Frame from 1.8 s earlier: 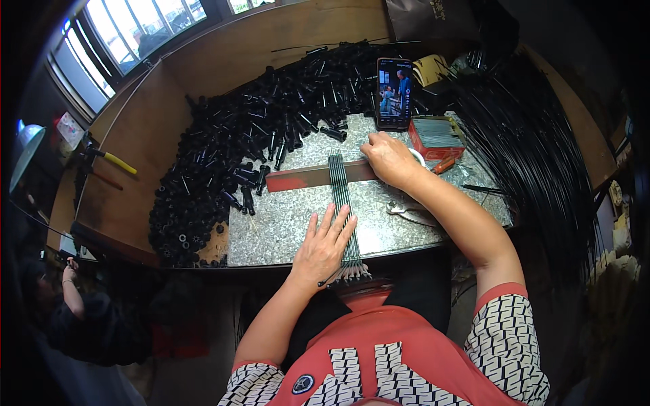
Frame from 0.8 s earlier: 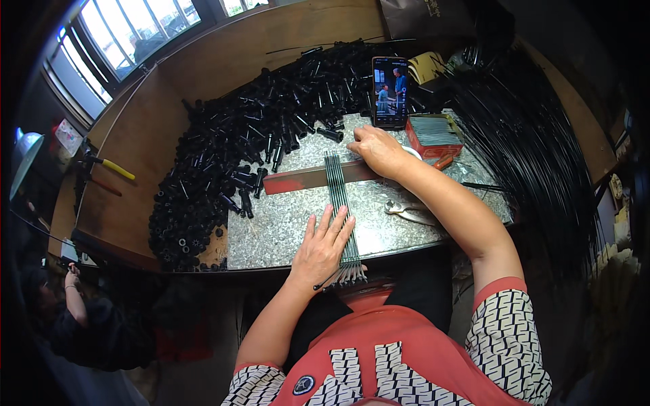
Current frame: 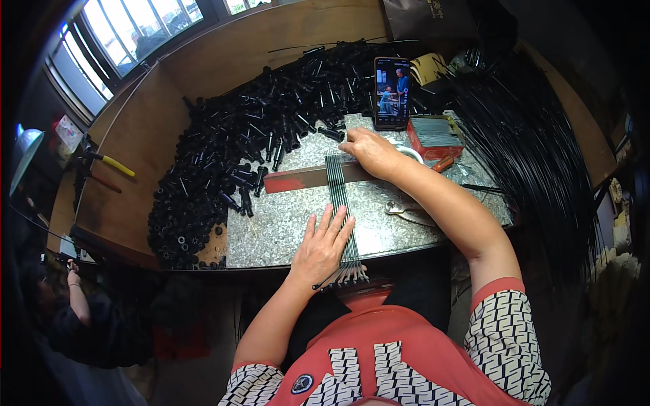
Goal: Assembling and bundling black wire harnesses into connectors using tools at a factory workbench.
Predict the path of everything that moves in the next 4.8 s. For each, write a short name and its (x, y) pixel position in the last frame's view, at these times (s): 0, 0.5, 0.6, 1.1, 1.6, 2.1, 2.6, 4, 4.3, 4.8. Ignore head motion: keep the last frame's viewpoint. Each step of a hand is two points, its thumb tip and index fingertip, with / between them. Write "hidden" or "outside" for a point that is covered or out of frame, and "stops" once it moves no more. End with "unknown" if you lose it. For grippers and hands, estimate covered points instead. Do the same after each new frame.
bundle of thin black metal ribs: (340, 214) (340, 213) (339, 214) (341, 227) (339, 217) stops
thin silver tie wire: hidden hidden hidden hidden (413, 178) (380, 236) (375, 242) (378, 248) (375, 259) (372, 268)
right hand: (352, 152)/(344, 148) (437, 132)/(435, 125) (443, 140)/(442, 135) (442, 132)/(439, 130) (422, 169)/(421, 163) (420, 240)/(398, 232) (421, 241)/(399, 233) (424, 245)/(407, 232) (415, 254)/(398, 242) (415, 263)/(386, 249)

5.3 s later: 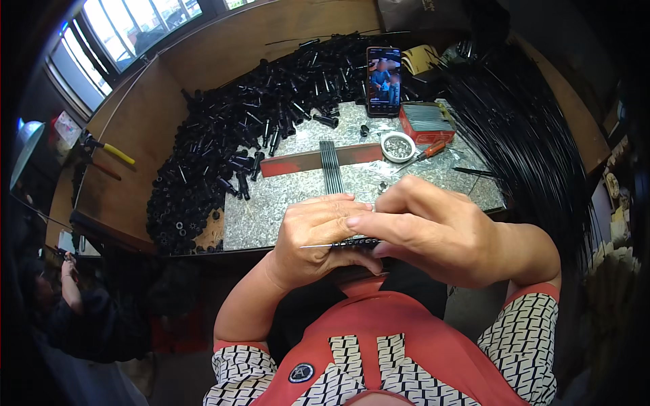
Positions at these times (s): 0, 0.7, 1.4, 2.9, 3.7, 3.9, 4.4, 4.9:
bundle of thin black metal ribs: (334, 189) (345, 166) (309, 207) (381, 215) (355, 241) stops
short black notched plastic tube: hidden hidden hidden hidden hidden hidden (283, 176) (313, 166)
left hand: (377, 267)/(373, 224) (358, 238)/(360, 190) (288, 183)/(301, 185) (374, 227)/(351, 157) (242, 151)/(240, 151) (240, 146)/(241, 145) (287, 182)/(283, 179) (312, 171)/(298, 152)
right hand: (383, 246)/(356, 220) (342, 80)/(333, 51) (347, 269)/(339, 263) (362, 278)/(352, 267) (346, 232)/(347, 237) (345, 231)/(348, 236) (345, 225)/(346, 234) (342, 229)/(343, 232)

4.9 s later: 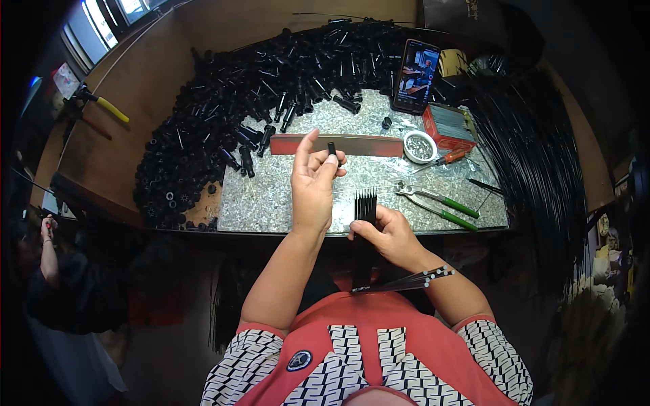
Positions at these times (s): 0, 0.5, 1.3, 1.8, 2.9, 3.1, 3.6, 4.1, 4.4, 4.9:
bundle of thin black metal ribs: (364, 242) (362, 240) (361, 240) (360, 240) (361, 244) (362, 244) (363, 251) stops
thin silver tie wire: hidden (346, 193) (346, 193) (346, 193) (338, 195) (339, 196) (343, 203) (348, 206) (346, 204) (353, 204)
short black notched plastic tube: (331, 151) (333, 180) (340, 180) (340, 180) (342, 187) (343, 186) (346, 195) (344, 196) (341, 192) (350, 194)
left hand: (331, 156)/(316, 133) (327, 178)/(330, 161) (335, 180)/(337, 165) (334, 181)/(338, 163) (345, 206)/(344, 186) (342, 204)/(344, 185) (341, 211)/(348, 192) (339, 212)/(343, 199) (331, 205)/(347, 198) (339, 205)/(363, 196)
right hand: (353, 224)/(352, 227) (356, 222)/(354, 234) (354, 221)/(350, 233) (352, 220)/(351, 231) (349, 230)/(350, 227) (350, 230)/(352, 229) (350, 235)/(353, 238) (349, 237)/(365, 241) stops

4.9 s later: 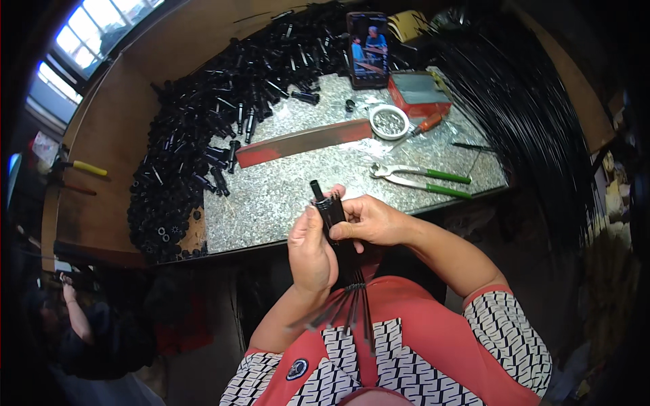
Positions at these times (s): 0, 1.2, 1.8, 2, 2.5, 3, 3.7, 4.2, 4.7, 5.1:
thin silver tie wire: (325, 202) hidden hidden hidden hidden hidden hidden (335, 192) (319, 204) (324, 205)
short black notched plastic tube: (318, 193) (327, 182) (334, 191) hidden hidden hidden hidden hidden hidden hidden
black plastic runner sleeve: (305, 97) (305, 116) (311, 168) (316, 172) (321, 170) (320, 172) (325, 174) (308, 177) (300, 180) (300, 185)
left hand: (308, 207)/(333, 192) (317, 196)/(341, 178) (323, 200)/(349, 189) (325, 202)/(353, 196) (321, 197)/(351, 192) (317, 199)/(339, 187) (323, 202)/(347, 191) (302, 202)/(325, 186) (300, 209)/(316, 187) (301, 212)/(323, 193)
right hand: (329, 233)/(345, 237) (309, 119)/(297, 94) (320, 175)/(306, 133) (326, 176)/(310, 139) (326, 181)/(320, 143) (332, 214)/(331, 189) (340, 213)/(339, 191) (332, 212)/(345, 198) (321, 219)/(338, 232) (323, 218)/(337, 235)

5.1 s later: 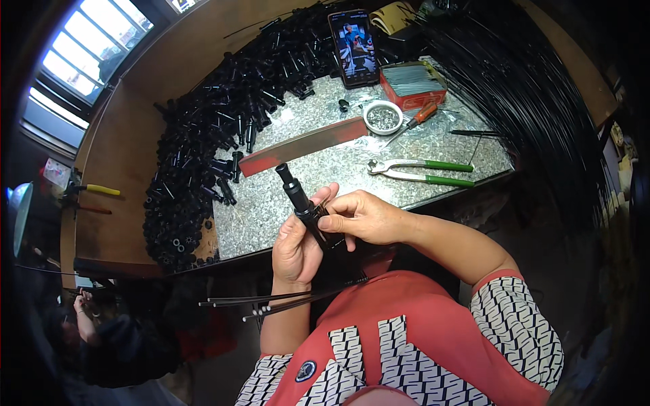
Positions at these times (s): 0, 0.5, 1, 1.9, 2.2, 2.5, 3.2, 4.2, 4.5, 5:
bundle of thin black metal ribs: (339, 254) (339, 256) (337, 253) (257, 231) (242, 229) (234, 227) (237, 233) (206, 238) (206, 241) (207, 245)
thin silver tie wire: (320, 206) (324, 201) hidden hidden hidden hidden hidden (232, 232) (236, 237) (240, 237)
black plastic runner sleeve: (294, 189) (294, 191) (293, 191) (246, 186) (242, 203) (238, 207) (238, 215) (203, 225) (206, 231) (210, 237)
left hand: (298, 215)/(319, 195) (303, 215)/(318, 192) (306, 210)/(323, 185) (264, 214)/(255, 197) (272, 220)/(258, 214) (262, 223)/(250, 216) (258, 233)/(254, 214) (238, 233)/(214, 218) (243, 237)/(225, 227) (246, 236)/(231, 230)
right hand: (320, 219)/(336, 235) (322, 227)/(328, 236) (318, 221)/(337, 230) (274, 220)/(300, 222) (275, 236)/(298, 230) (273, 238)/(292, 234) (272, 242)/(290, 236) (246, 240)/(257, 234) (253, 243)/(261, 238) (255, 246)/(267, 241)

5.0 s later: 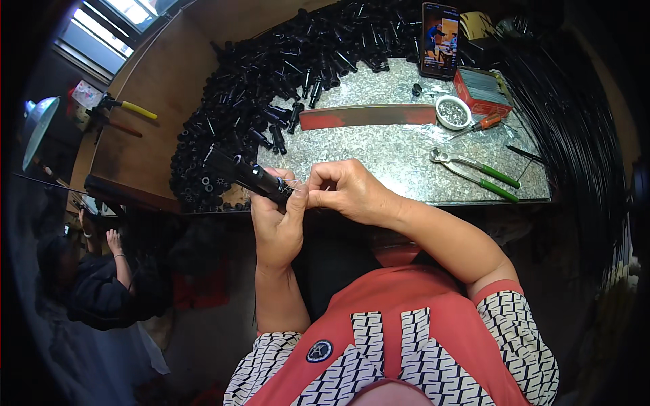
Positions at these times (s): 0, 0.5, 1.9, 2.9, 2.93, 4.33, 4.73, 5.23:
bundle of thin black metal ribs: (254, 185) (252, 189) (288, 188) (313, 200) (314, 200) (324, 196) (326, 194) (324, 189)
thin silver tie wire: (292, 186) (291, 192) (310, 175) (342, 200) (343, 200) (349, 203) (352, 202) (355, 197)
black plastic runner sleeve: (260, 177) (256, 184) (261, 174) (310, 195) (311, 194) (329, 189) (332, 188) (329, 183)
green-handled pincers: (469, 170) (469, 170) (468, 169) (427, 166) (427, 165) (406, 234) (401, 220) (401, 206)
left hand: (302, 185)/(285, 175) (304, 193)/(284, 183) (315, 178)/(308, 176) (366, 236)/(332, 174) (368, 235)/(333, 173) (374, 238)/(365, 199) (362, 239)/(364, 195) (368, 221)/(361, 194)
right hand: (306, 199)/(318, 198) (303, 206)/(314, 205) (472, 180)/(482, 168) (441, 175)/(457, 164) (440, 173)/(454, 160) (424, 267)/(431, 256) (434, 229)/(436, 229) (430, 231)/(421, 194)

